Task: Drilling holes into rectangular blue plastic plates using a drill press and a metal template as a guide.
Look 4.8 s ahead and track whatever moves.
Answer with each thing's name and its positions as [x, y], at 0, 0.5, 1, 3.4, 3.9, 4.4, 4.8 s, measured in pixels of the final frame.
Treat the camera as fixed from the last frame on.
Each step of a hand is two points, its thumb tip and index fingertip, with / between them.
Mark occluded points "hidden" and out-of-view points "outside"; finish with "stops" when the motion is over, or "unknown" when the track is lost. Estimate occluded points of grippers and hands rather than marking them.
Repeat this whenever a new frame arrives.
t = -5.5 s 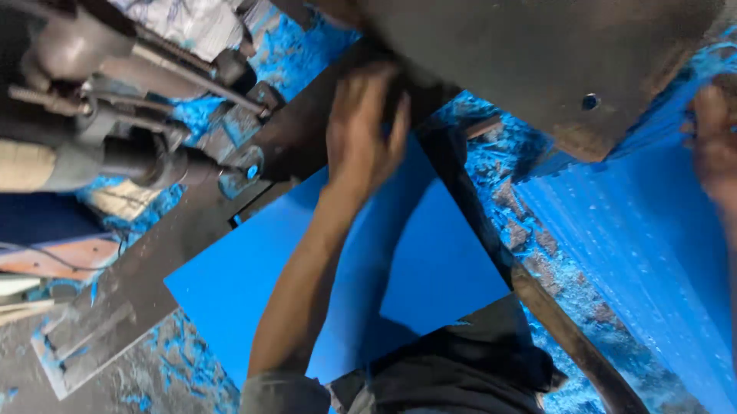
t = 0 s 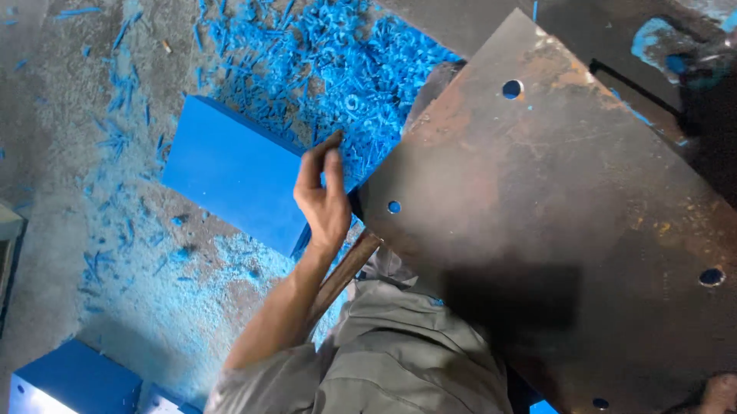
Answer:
rusty metal template with four holes: hidden [520, 221] [525, 225] [496, 232] [493, 248] [492, 228] [524, 246]
left hand: [342, 157]/[345, 145] [284, 179]/[305, 165] [356, 184]/[329, 155] [354, 142]/[341, 158] [363, 148]/[356, 153] [367, 152]/[355, 156] [387, 143]/[373, 163]

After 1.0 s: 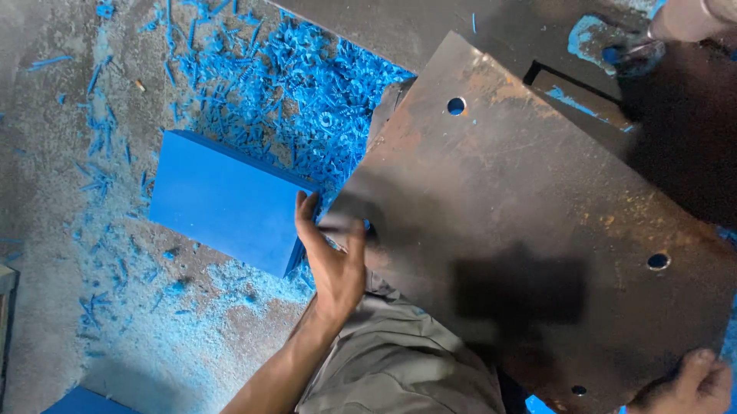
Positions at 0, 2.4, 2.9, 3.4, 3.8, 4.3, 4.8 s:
rusty metal template with four holes: [524, 230] [494, 247] [492, 264] [490, 245] [524, 254] [511, 256] [532, 237]
left hand: [352, 214]/[324, 188] [347, 174]/[335, 189] [356, 178]/[350, 183] [360, 181]/[349, 186] [379, 170]/[367, 191] [348, 188]/[339, 196] [347, 159]/[333, 175]

